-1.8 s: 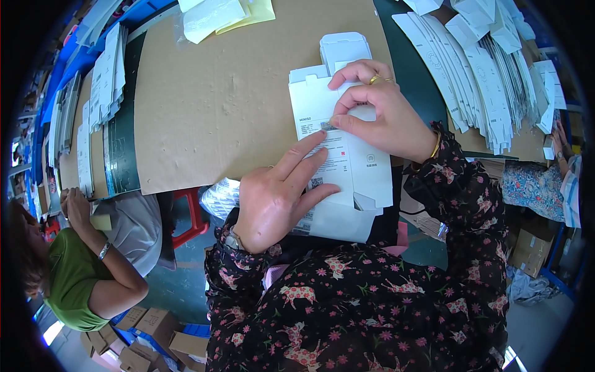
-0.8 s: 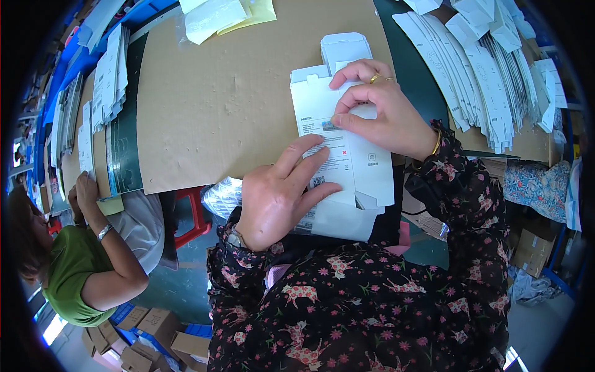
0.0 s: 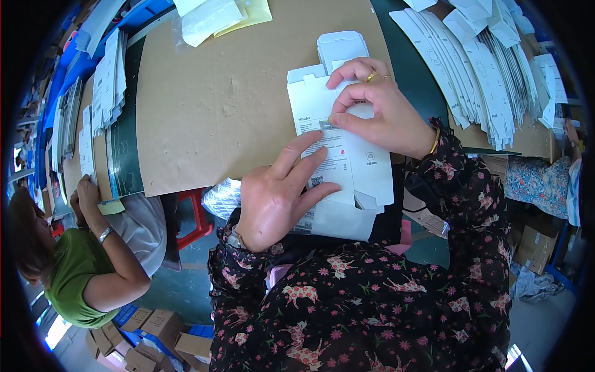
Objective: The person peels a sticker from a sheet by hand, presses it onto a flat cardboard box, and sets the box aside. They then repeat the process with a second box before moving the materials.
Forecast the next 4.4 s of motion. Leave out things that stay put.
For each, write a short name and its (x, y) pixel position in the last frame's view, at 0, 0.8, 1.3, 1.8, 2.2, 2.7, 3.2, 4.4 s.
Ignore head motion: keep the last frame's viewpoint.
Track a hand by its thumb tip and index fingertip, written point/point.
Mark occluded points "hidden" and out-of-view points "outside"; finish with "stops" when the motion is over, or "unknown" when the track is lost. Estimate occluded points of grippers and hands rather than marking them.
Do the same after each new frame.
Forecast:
flat white cardboard box: (341, 139) (341, 139) (341, 139) (338, 128) (357, 122) (329, 110) (190, 134) (190, 134)
sheet of holographic stickers: (305, 219) (303, 217) (305, 218) (299, 233) (306, 234) (303, 245) (209, 242) (289, 234)
small holographic sticker: (325, 125) (323, 124) (323, 120) (322, 117) (346, 108) (311, 95) (178, 125) (178, 125)
left hand: (331, 187)/(319, 155) (329, 184)/(318, 154) (328, 188)/(318, 160) (315, 183)/(296, 151) (314, 182)/(297, 154) (299, 194)/(297, 176) (174, 215)/(166, 202) (230, 172)/(227, 163)
right hand: (337, 120)/(343, 120) (334, 121)/(342, 119) (317, 122)/(322, 96) (362, 116)/(374, 88) (388, 115)/(389, 111) (375, 101)/(366, 93) (389, 121)/(396, 101) (336, 227)/(328, 152)

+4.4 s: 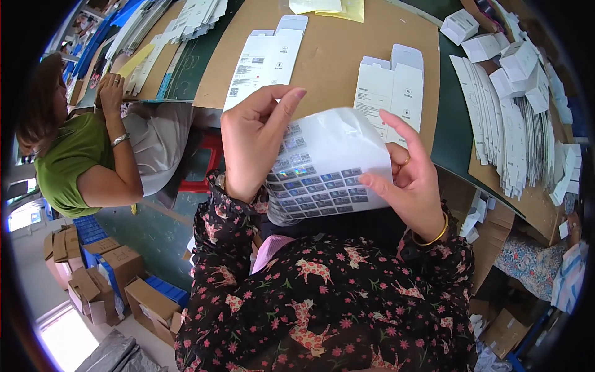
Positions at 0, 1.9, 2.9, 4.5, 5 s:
sheet of holographic stickers: (321, 169) (333, 183) (334, 177) stops
small holographic sticker: hidden (386, 96) (378, 104) stops
left hand: (299, 96)/(296, 93) (366, 146)/(369, 126) (368, 152)/(371, 125) stops
right hand: (366, 175)/(378, 117) (397, 100)/(399, 98) (387, 107)/(388, 106) stops

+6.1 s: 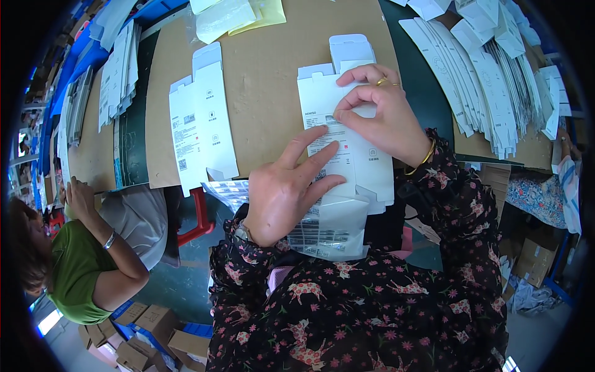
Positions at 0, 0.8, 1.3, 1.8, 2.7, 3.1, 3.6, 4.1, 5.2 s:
flat white cardboard box: (347, 135) (346, 134) (357, 136) (376, 93) (169, 179) (169, 179) (169, 179) (169, 179) hidden
sheet of holographic stickers: (312, 219) (309, 235) (316, 227) (309, 245) (290, 237) (295, 231) (289, 220) (303, 229) (300, 221)
small holographic sticker: (332, 119) (331, 117) (337, 113) (355, 62) (195, 135) (195, 135) hidden hidden hidden
small holographic sticker: hidden hidden hidden hidden hidden hidden hidden (341, 215) (334, 201)
left hand: (340, 180)/(334, 148) (321, 182)/(303, 152) (327, 177)/(313, 148) (306, 195)/(292, 187) (263, 181)/(257, 181) (254, 174)/(252, 171) (234, 164)/(231, 164) (277, 187)/(267, 178) (272, 172)/(266, 157)
right hand: (341, 116)/(344, 114) (365, 113)/(379, 81) (380, 138)/(386, 122) (401, 114)/(402, 83) (335, 212)/(322, 143) (335, 218)/(323, 148) (339, 208)/(327, 152) (353, 216)/(338, 191) (350, 204)/(342, 194)

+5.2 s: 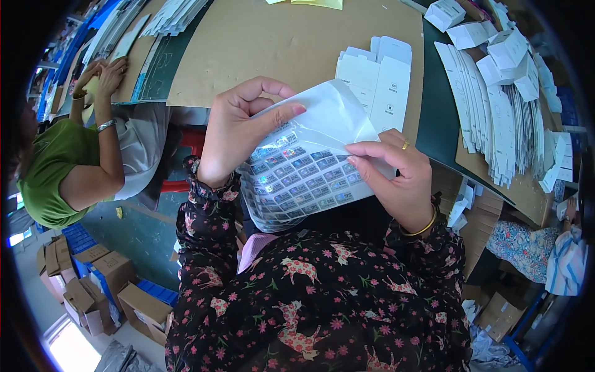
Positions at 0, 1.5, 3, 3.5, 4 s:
sheet of holographic stickers: (305, 163) (342, 170) (332, 164) (332, 165) hidden
small holographic sticker: (342, 154) (387, 92) (360, 101) (361, 100) hidden
left hand: (296, 108)/(293, 97) (341, 131)/(343, 117) (347, 138)/(351, 117) (346, 138)/(350, 118) unknown
right hand: (355, 162)/(351, 148) (395, 97)/(398, 94) (370, 103)/(373, 103) (371, 102)/(374, 102) unknown

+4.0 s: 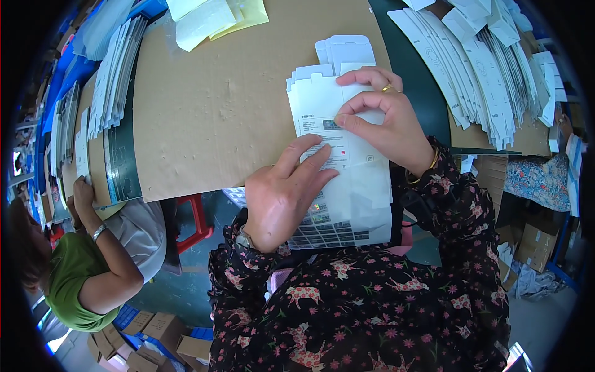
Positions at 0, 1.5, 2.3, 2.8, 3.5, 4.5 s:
flat white cardboard box: (342, 139) (342, 139) (342, 139) (352, 126) (202, 144) (200, 130)
sheet of holographic stickers: hidden hidden (313, 219) (324, 242) (317, 267) (310, 247)
small holographic sticker: hidden (327, 124) (339, 112) (345, 105) (205, 98) (191, 116)

